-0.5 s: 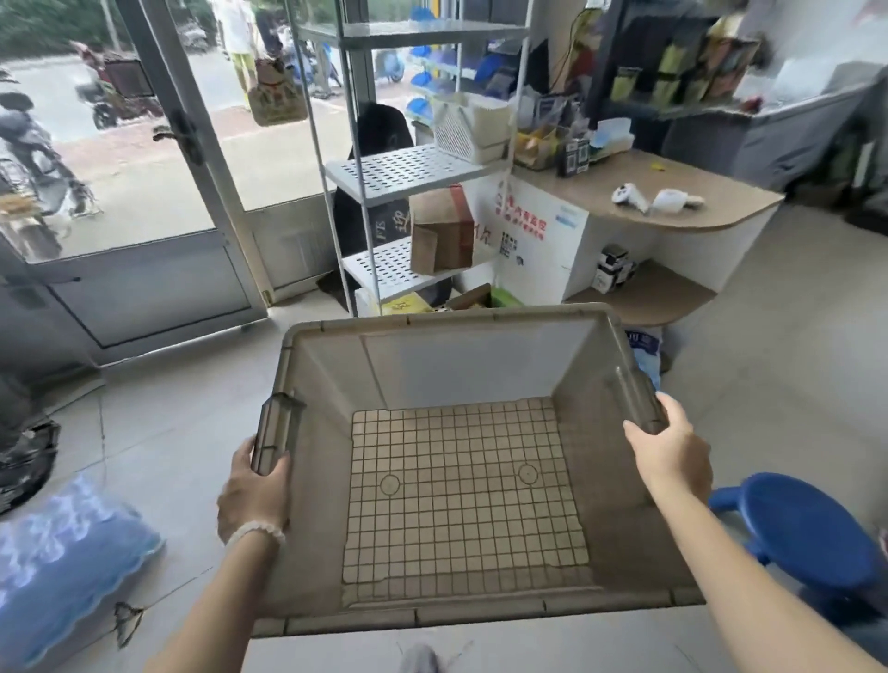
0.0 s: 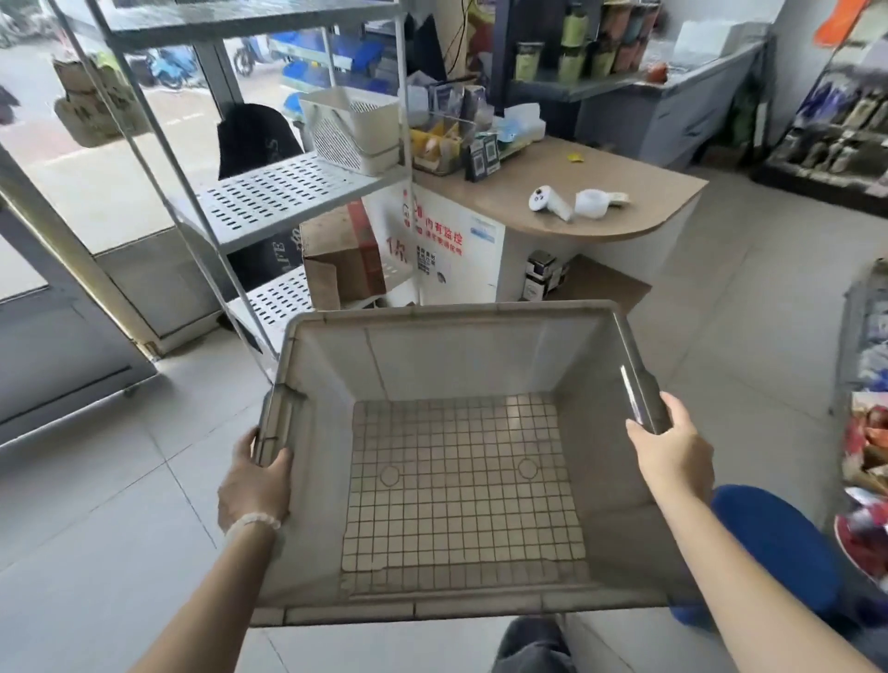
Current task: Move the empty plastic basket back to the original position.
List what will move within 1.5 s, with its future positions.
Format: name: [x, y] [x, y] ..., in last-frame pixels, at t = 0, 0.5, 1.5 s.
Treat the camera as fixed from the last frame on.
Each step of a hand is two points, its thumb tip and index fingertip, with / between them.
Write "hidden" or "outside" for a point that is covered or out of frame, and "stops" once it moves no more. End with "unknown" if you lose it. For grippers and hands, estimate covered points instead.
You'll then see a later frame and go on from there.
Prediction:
translucent gray plastic basket: [461, 463] [493, 372] [455, 426]
left hand: [286, 444]/[258, 426] [360, 408]/[332, 410] [389, 482]/[370, 494]
right hand: [634, 418]/[660, 393] [591, 314]/[603, 293] [497, 377]/[501, 363]

